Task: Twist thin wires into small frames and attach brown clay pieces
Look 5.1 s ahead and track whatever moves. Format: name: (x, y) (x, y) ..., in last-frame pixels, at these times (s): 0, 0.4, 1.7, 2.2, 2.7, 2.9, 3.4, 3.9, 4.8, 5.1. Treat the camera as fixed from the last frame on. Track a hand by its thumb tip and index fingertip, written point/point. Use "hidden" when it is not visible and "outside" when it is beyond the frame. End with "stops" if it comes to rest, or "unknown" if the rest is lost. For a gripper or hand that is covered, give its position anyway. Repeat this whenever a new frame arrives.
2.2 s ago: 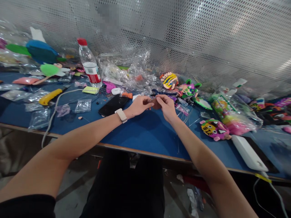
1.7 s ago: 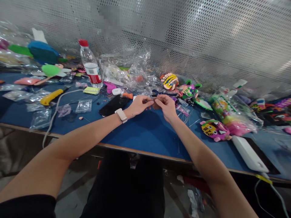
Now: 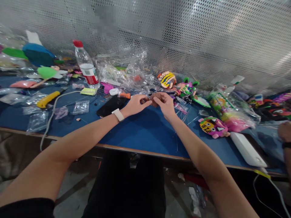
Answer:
flat brown clay piece: (155, 99) (154, 110) (154, 114) stops
small clear bag of brown clay: hidden (142, 96) (148, 98) (147, 98) (147, 98) (146, 99) (147, 102) stops
left hand: (153, 101)/(148, 104) (137, 101)/(143, 95) (148, 98)/(149, 98) (148, 94)/(144, 99) (147, 90)/(140, 100) (147, 88)/(143, 100) (148, 89)/(144, 103) (147, 87)/(141, 100) (148, 93)/(140, 102) (149, 94)/(140, 103)
right hand: (154, 97)/(156, 95) (153, 106)/(151, 102) (151, 101)/(151, 99) (149, 102)/(149, 103) (150, 104)/(149, 102) (147, 109)/(144, 101) (145, 110)/(141, 105) (143, 109)/(146, 107) (153, 103)/(149, 104) (148, 106)/(148, 105)

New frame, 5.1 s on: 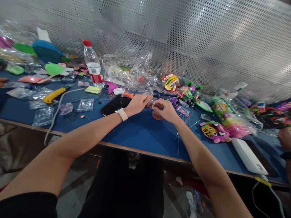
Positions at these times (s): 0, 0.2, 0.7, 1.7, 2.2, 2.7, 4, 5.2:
flat brown clay piece: (157, 115) (157, 115) (157, 115) (157, 115) (157, 115) (157, 115) (157, 115) (155, 100)
small clear bag of brown clay: (151, 102) (150, 103) (151, 104) (152, 96) (153, 99) (152, 100) (152, 99) hidden
left hand: (153, 95)/(144, 104) (152, 94)/(145, 104) (152, 94)/(146, 103) (150, 89)/(143, 99) (151, 94)/(147, 101) (152, 93)/(147, 101) (147, 101)/(150, 95) (157, 102)/(151, 106)
right hand: (151, 107)/(152, 106) (149, 108)/(151, 107) (148, 109)/(152, 108) (168, 92)/(170, 99) (166, 93)/(167, 102) (155, 100)/(156, 99) unknown

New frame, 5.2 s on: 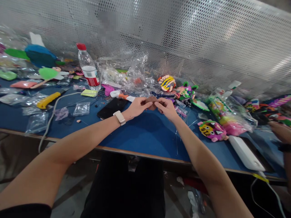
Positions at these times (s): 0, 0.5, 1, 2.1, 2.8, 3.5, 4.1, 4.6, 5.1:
right hand: (154, 102)/(155, 106) (154, 103)/(155, 106) (156, 101)/(156, 108) (151, 104)/(153, 109) (162, 96)/(160, 103) (154, 102)/(153, 101) stops

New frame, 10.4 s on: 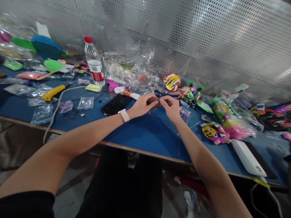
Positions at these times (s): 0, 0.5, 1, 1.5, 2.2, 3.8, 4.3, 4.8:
flat brown clay piece: (154, 102) (154, 104) (154, 104) (155, 103) (153, 102) (153, 98) stops
left hand: (160, 101)/(157, 102) (157, 99)/(155, 104) (157, 98)/(153, 104) (158, 96)/(154, 103) (160, 99)/(155, 104) (159, 105)/(153, 99) (156, 103)/(154, 99) (157, 105)/(155, 97)

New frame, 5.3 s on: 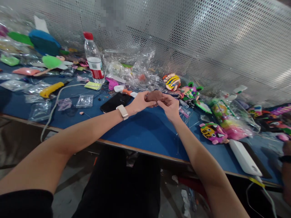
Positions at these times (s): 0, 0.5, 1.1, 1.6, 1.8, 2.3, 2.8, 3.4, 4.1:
flat brown clay piece: (155, 96) (156, 94) (157, 97) (157, 101) (156, 101) (157, 100) (157, 100) (157, 102) (155, 120)
left hand: (159, 103)/(154, 98) (159, 100)/(155, 97) (159, 99)/(153, 100) (151, 101)/(154, 99) (150, 102)/(154, 101) (153, 100)/(154, 96) (156, 98)/(154, 98) (157, 97)/(156, 99) (151, 96)/(147, 101)
right hand: (157, 102)/(159, 95) (158, 101)/(160, 93) (160, 98)/(160, 99) (159, 102)/(160, 95) (163, 96)/(161, 93) (162, 97)/(164, 94) (162, 97)/(161, 95) (159, 98)/(158, 97) (152, 110)/(156, 113)

